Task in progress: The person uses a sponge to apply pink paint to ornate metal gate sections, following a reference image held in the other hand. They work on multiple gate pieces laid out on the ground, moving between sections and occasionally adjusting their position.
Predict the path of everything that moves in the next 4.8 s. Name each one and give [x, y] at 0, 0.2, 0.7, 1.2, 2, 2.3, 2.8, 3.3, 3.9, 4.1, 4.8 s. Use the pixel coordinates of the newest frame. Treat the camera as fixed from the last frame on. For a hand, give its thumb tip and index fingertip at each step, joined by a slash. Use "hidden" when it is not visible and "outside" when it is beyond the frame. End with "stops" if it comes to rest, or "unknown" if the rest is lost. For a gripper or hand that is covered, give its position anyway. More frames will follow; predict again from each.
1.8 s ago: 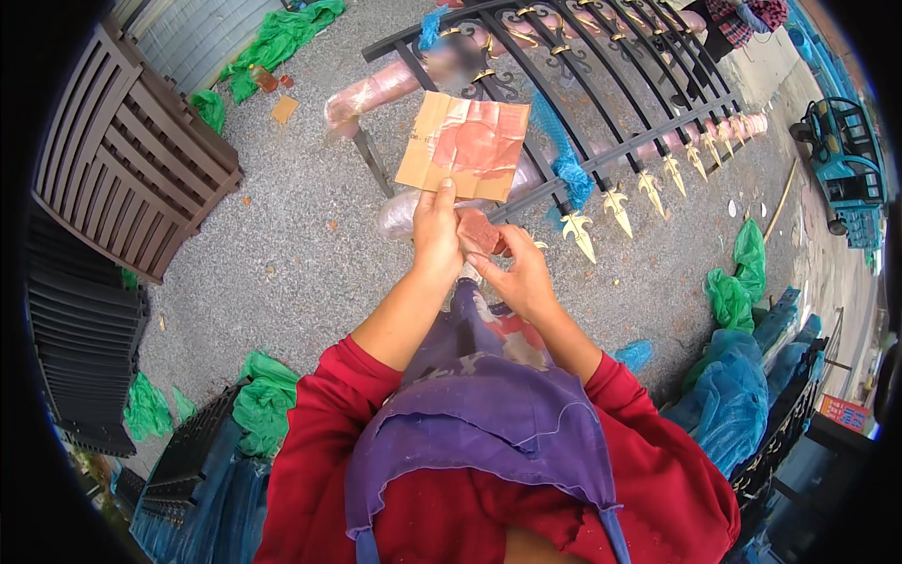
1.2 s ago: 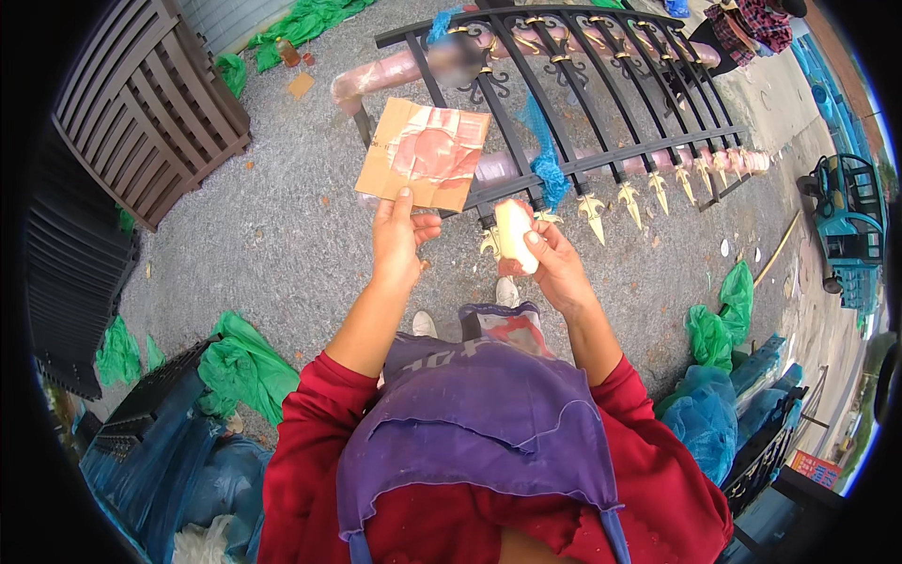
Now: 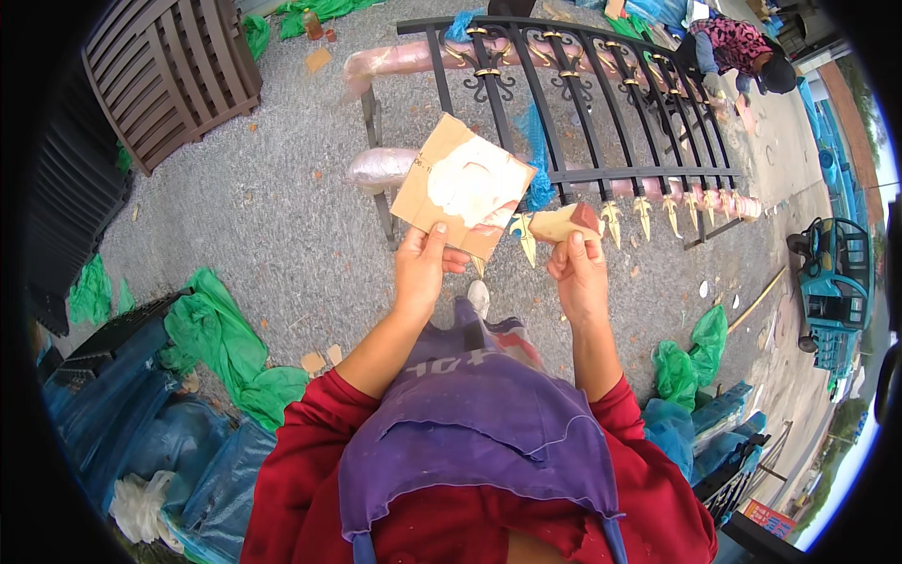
paint-smeared cardboard piece: [464, 188] [461, 194] [462, 201] [468, 205] [471, 211] [460, 216] [365, 221] [364, 243] [372, 242] stops
yellow sponge with pink paint: [565, 223] [536, 217] [508, 235] [506, 238] [508, 231] [493, 239] [497, 249] [488, 239] [501, 285] [494, 247] [494, 258]
left hand: [439, 224]/[446, 220] [437, 232]/[443, 227] [443, 241]/[446, 238] [446, 243]/[450, 243] [448, 246]/[453, 247] [437, 250]/[442, 252] [353, 250]/[358, 254] [354, 268]/[360, 273] [362, 267]/[368, 271] stops
right hand: [568, 244]/[569, 220] [544, 228]/[539, 220] [506, 241]/[521, 226] [499, 246]/[512, 231] [500, 242]/[507, 229] [485, 254]/[496, 238] [492, 254]/[500, 248] [485, 255]/[495, 252] [497, 288]/[505, 289] [492, 261]/[502, 259] [490, 263]/[498, 256]

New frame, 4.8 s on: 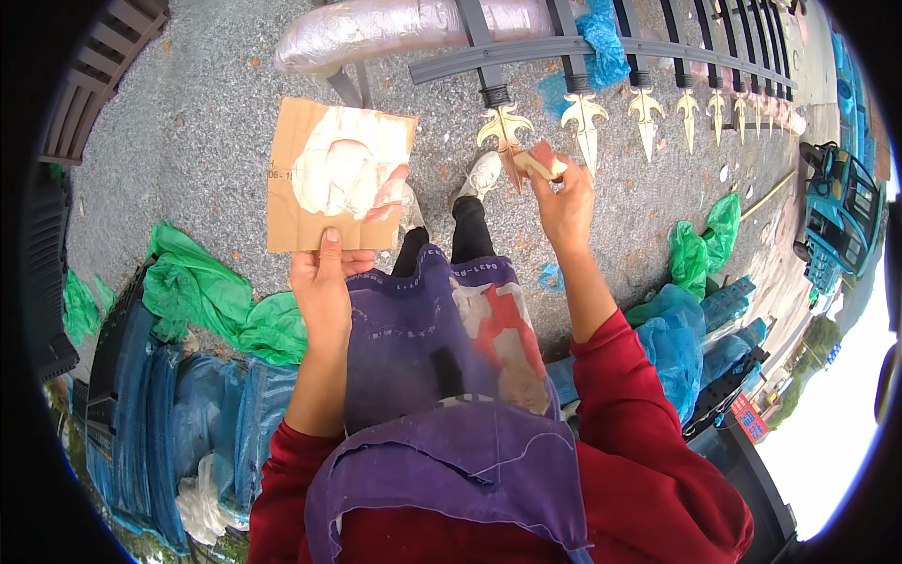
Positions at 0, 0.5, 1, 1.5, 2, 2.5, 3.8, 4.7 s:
paint-smeared cardboard piece: [340, 176] [334, 172] [337, 168] [355, 172] [419, 162] [433, 168] [361, 174] [361, 174]
yellow sponge with pink paint: [538, 162] [489, 146] [507, 145] [535, 132] [522, 186] [485, 194] [514, 134] [530, 124]
left hand: [332, 230]/[343, 229] [325, 225]/[336, 224] [323, 223]/[334, 222] [342, 225]/[351, 224] [399, 218]/[406, 215] [412, 222]/[419, 221] [348, 225]/[355, 225] [347, 227]/[356, 230]
right hand: [532, 171]/[544, 160] [488, 162]/[493, 144] [527, 144]/[526, 129] [545, 141]/[550, 125] [511, 194]/[520, 171] [474, 209]/[480, 184] [511, 138]/[520, 126] [527, 122]/[540, 118]

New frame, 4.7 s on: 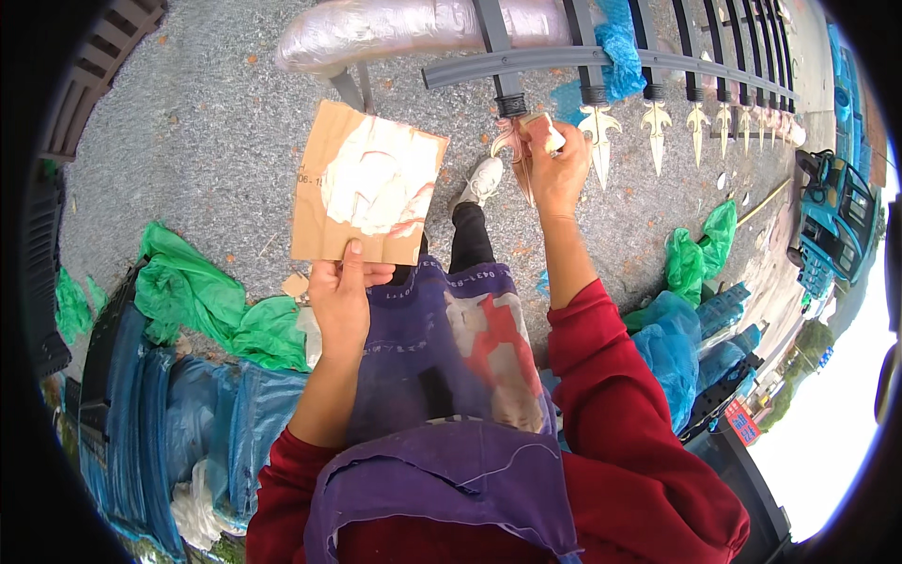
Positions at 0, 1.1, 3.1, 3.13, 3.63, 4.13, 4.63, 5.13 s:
paint-smeared cardboard piece: [366, 185] [412, 181] [364, 180] [363, 180] [362, 184] stops
yellow sponge with pink paint: [541, 134] [546, 181] [550, 135] [562, 134] [541, 195] [544, 208] [560, 192] [529, 143]
left hand: [352, 241]/[360, 244] [396, 236]/[402, 236] [350, 235]/[357, 235] stops
right hand: [538, 132]/[552, 128] [529, 193]/[540, 172] [560, 144]/[570, 131] [562, 145]/[571, 132] [533, 205]/[546, 194] [544, 217]/[551, 206] [556, 198]/[568, 187] [539, 147]/[547, 133]

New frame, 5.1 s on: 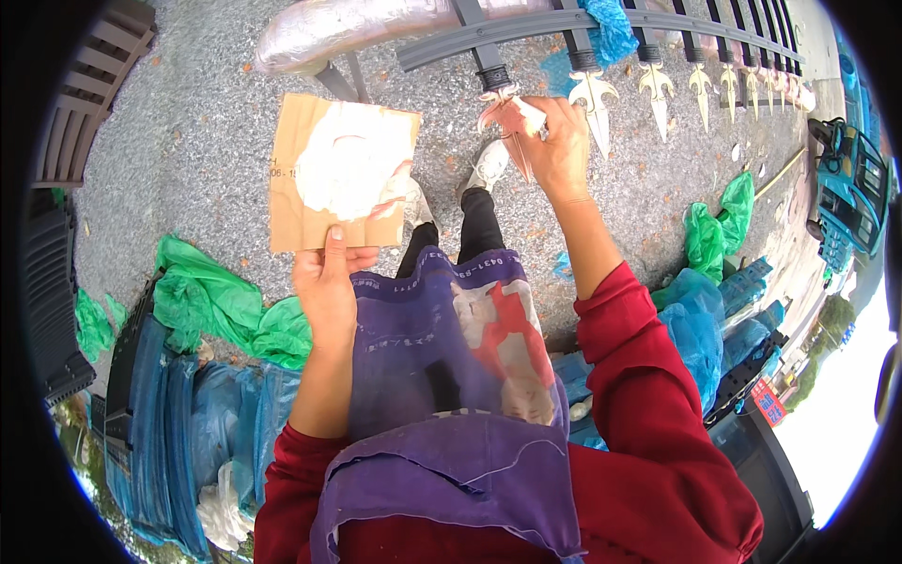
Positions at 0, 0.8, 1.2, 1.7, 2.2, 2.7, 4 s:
paint-smeared cardboard piece: [342, 173] [339, 178] [343, 170] [369, 153] [398, 178] [459, 156] [526, 161]
yellow sponge with pink paint: [520, 117] [505, 153] [522, 150] [545, 116] [543, 184] [600, 164] [605, 175]
left hand: [335, 226]/[347, 227] [332, 232]/[341, 231] [337, 224]/[346, 221] [368, 209]/[382, 208] [417, 236]/[419, 228] [459, 219]/[463, 214] [523, 219]/[524, 222]
right hand: [530, 120]/[537, 104] [501, 160]/[511, 141] [519, 161]/[527, 140] [550, 126]/[557, 108] [547, 192]/[542, 170] [591, 176]/[586, 161] [602, 179]/[603, 163]

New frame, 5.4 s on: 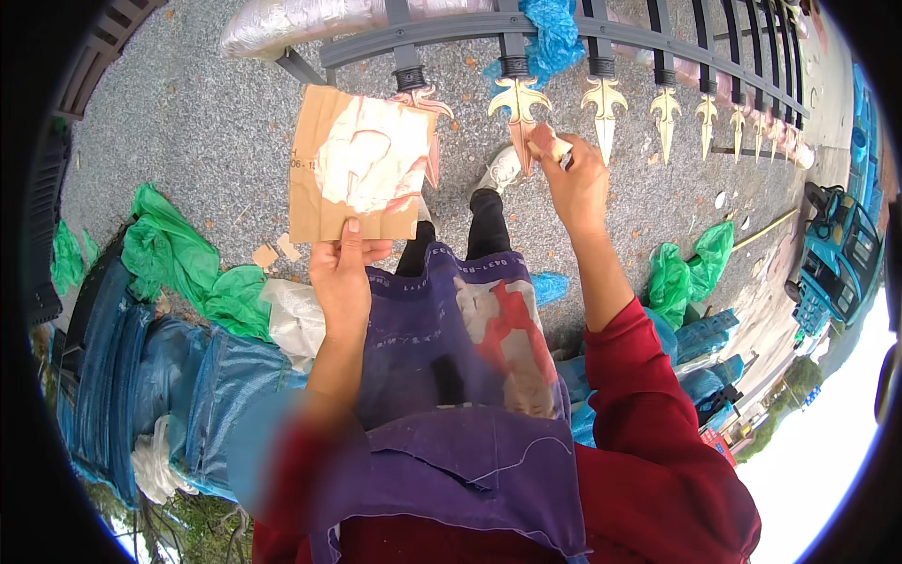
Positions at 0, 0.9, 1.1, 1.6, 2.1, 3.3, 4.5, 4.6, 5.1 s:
paint-smeared cardboard piece: [361, 166] [426, 152] [441, 152] [438, 150] [379, 151] [355, 163] [349, 154] stops
yellow sponge with pink paint: [548, 144] [538, 182] [502, 190] [465, 217] [542, 114] [515, 126] [540, 93] [556, 95] [553, 83]
left hand: [352, 220]/[360, 223] [409, 208]/[414, 209] [423, 210]/[430, 209] [419, 213]/[428, 217] [366, 208]/[377, 208] [345, 216]/[359, 221] [337, 210]/[350, 213] stops
right hand: [546, 156]/[558, 145] [526, 193]/[535, 165] [492, 200]/[498, 170] [467, 221]/[461, 194] [543, 119]/[549, 102] [514, 129]/[520, 111] [530, 100]/[547, 99] [542, 103]/[557, 101] [544, 95]/[562, 94]

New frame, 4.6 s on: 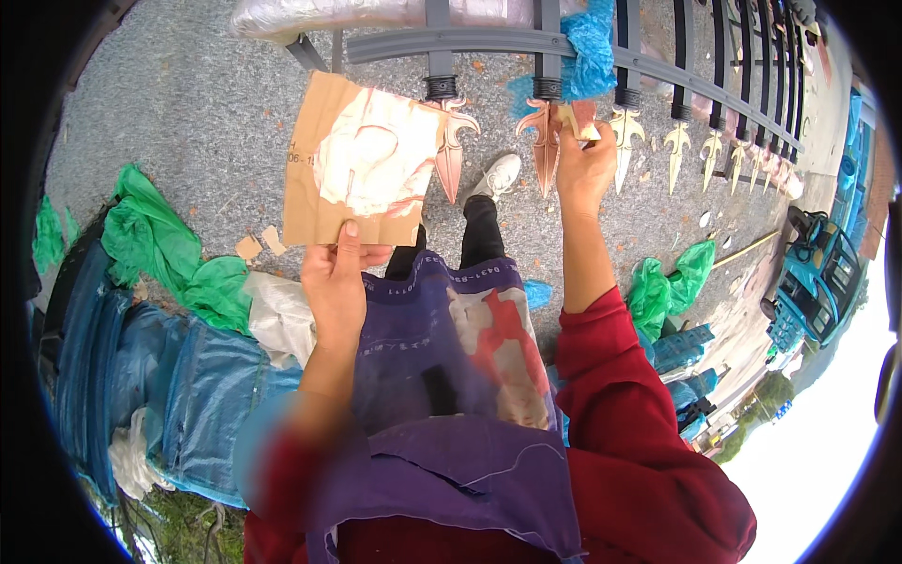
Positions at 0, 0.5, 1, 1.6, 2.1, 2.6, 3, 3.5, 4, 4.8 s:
yellow sponge with pink paint: [579, 120] [577, 107] [587, 112] [592, 130] [572, 105] [530, 155] [536, 150] [598, 163] [589, 150] [573, 192]
right hand: [565, 127]/[578, 126] [568, 118]/[584, 119] [576, 123]/[590, 121] [582, 138]/[596, 133] [567, 124]/[582, 117] [536, 157]/[537, 138] [531, 154]/[541, 138] [596, 161]/[587, 160] [584, 156]/[581, 154] [567, 201]/[578, 202]

